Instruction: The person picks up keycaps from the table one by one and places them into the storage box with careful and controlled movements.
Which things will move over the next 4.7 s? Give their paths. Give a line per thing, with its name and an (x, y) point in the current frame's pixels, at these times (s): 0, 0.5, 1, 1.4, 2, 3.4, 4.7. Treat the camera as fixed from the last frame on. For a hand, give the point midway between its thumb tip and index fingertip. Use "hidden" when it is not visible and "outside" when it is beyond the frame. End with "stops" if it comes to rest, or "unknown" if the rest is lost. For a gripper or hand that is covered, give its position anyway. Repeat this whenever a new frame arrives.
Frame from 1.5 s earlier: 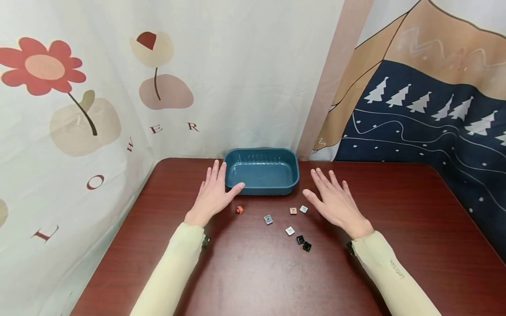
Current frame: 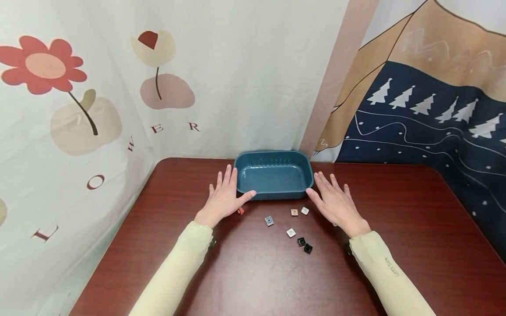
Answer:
blue-gray keycap: (270, 220) (270, 220) (270, 220) hidden hidden (300, 182) hidden
right hand: (305, 183) (292, 194) (262, 220) (257, 228) (263, 232) (291, 184) (282, 178)

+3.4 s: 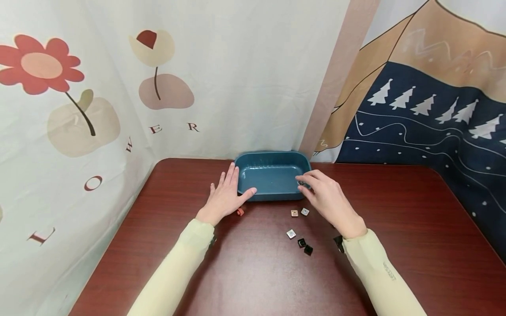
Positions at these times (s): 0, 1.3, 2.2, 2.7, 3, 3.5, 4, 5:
right hand: (291, 185) (282, 179) (313, 179) (330, 190) (336, 199) (337, 210) (338, 214) (338, 204)

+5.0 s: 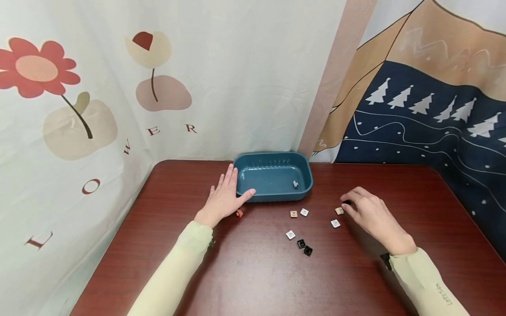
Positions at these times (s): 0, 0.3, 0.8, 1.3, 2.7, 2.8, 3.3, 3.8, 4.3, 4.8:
black keycap: (347, 203) (342, 198) (329, 191) (311, 184) (288, 183) (288, 182) hidden hidden hidden hidden
right hand: (337, 204) (331, 200) (319, 191) (301, 185) (277, 183) (278, 183) (278, 182) (279, 177) (291, 176) (306, 182)

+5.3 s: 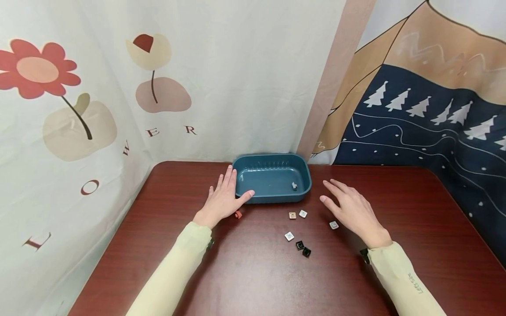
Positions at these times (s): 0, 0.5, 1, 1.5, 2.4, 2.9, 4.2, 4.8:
beige keycap: hidden hidden hidden hidden (339, 210) (337, 205) (313, 183) (302, 178)
right hand: (317, 190) (322, 198) (324, 205) (327, 209) (330, 212) (327, 207) (304, 184) (291, 179)

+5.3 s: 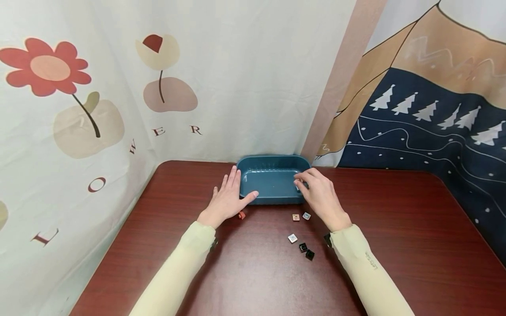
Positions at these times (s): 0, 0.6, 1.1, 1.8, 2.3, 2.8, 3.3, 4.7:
beige keycap: (299, 180) (294, 183) (293, 185) (282, 184) stops
right hand: (288, 181) (284, 184) (282, 185) (289, 182) (305, 189) (314, 202) (319, 211) (326, 231)

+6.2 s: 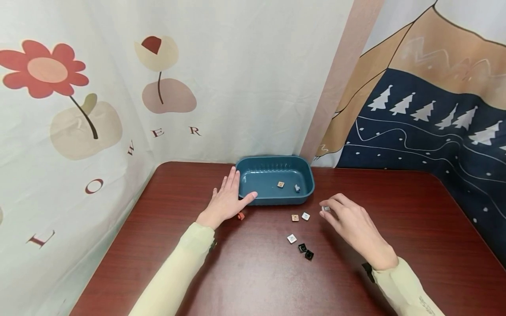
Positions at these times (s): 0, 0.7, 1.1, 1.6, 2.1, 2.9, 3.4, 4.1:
white keycap: (326, 209) (310, 194) (300, 187) (290, 183) (289, 183) hidden hidden hidden
right hand: (315, 210) (299, 196) (290, 188) (280, 184) (278, 185) (283, 181) (295, 183) (305, 198)

